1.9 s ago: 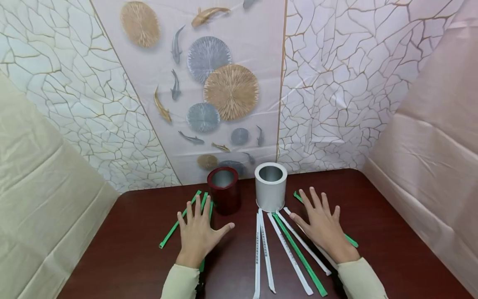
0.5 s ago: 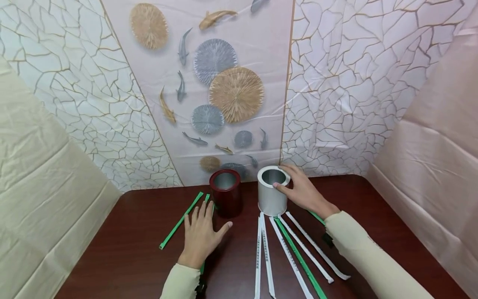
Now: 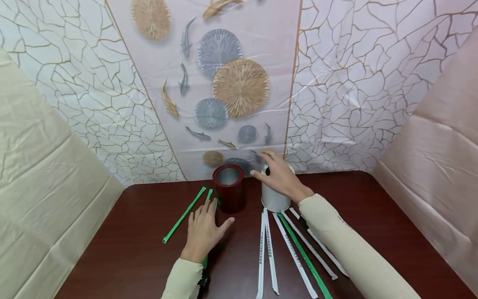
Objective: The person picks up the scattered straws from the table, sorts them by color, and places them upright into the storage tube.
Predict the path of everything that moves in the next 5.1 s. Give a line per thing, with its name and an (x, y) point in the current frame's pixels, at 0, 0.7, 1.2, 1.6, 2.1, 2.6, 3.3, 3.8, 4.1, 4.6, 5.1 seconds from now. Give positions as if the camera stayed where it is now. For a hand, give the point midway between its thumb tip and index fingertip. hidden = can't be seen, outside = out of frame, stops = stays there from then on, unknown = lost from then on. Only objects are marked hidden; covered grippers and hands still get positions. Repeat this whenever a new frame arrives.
green wrapped straw: (211, 233) (211, 233) (211, 233) (211, 235) (207, 233) (221, 192) (255, 147) (273, 152) (282, 157) (292, 177) (292, 177)
left hand: (229, 208) (221, 211) (216, 219) (216, 228) (214, 226) (227, 186) (263, 147) (280, 154) (282, 167) (255, 163) (210, 189)
right hand: (260, 162) (280, 170) stops

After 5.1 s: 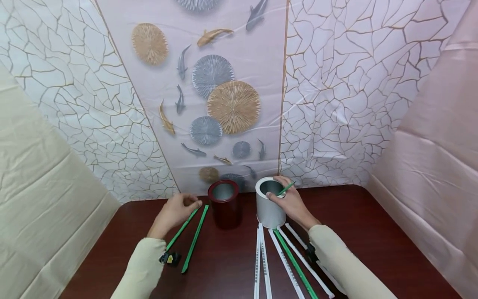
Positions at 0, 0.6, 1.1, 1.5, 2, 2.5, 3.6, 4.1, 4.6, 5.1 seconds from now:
green wrapped straw: (195, 239) (194, 235) (189, 228) (207, 191) (244, 148) (256, 174) (258, 183) stops
green wrapped straw: (178, 234) (178, 234) (178, 234) (178, 234) (178, 234) (178, 234) (178, 234) (178, 231) (183, 232) (190, 194)
left hand: (205, 202) (201, 233) (197, 222) (214, 188) (251, 155) (264, 180) (198, 201) (187, 229) (192, 233) (197, 195)

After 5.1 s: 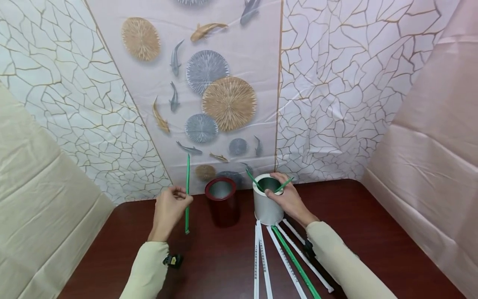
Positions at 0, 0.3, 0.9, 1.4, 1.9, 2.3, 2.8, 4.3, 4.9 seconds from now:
green wrapped straw: (187, 194) (203, 170) (240, 140) (265, 160) (266, 173) (261, 174) stops
left hand: (194, 194) (213, 171) (249, 144) (270, 161) (269, 171) (257, 161) (231, 179) (231, 184) (232, 185)
right hand: (272, 182) (272, 182) (272, 182) (273, 182) (273, 182) (273, 181) (274, 182) (325, 220) (320, 223)

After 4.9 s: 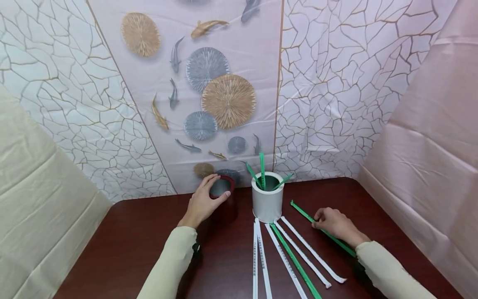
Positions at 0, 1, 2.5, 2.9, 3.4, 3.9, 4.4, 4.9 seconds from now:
white wrapped straw: (311, 250) (311, 250) (292, 201) (241, 154) (212, 179) (207, 190) stops
right hand: (318, 221) (318, 226) (288, 187) (245, 147) (215, 179) (240, 185) (290, 218) (297, 244)

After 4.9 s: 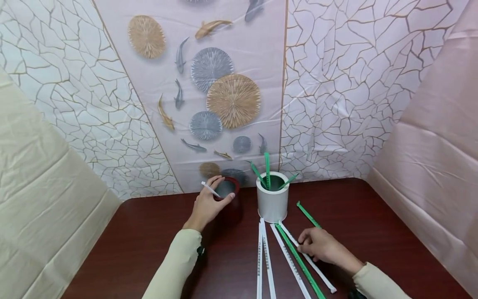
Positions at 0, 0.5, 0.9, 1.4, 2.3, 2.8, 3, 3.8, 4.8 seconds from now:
white wrapped straw: (306, 257) (306, 251) (275, 201) (225, 157) (225, 178) stops
white wrapped straw with print: (291, 262) (291, 262) (291, 262) (291, 262) (291, 262) (291, 262) (291, 262) (284, 263) (235, 155)
right hand: (302, 245) (304, 241) (276, 198) (229, 158) (235, 177) (271, 202) (280, 237) (288, 256) (239, 154)

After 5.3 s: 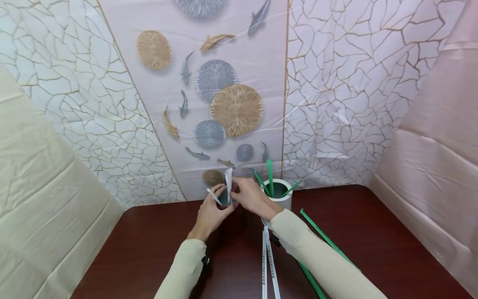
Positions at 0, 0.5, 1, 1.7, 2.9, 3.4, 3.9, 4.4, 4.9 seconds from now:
white wrapped straw with print: (230, 186) (228, 201) stops
white wrapped straw with print: (273, 267) (273, 267) (273, 267) (276, 267) (243, 167) (242, 182) (238, 186) stops
right hand: (233, 188) (255, 194) (280, 239) (279, 259) (246, 168) (242, 188) (262, 185) (271, 229) (264, 254)

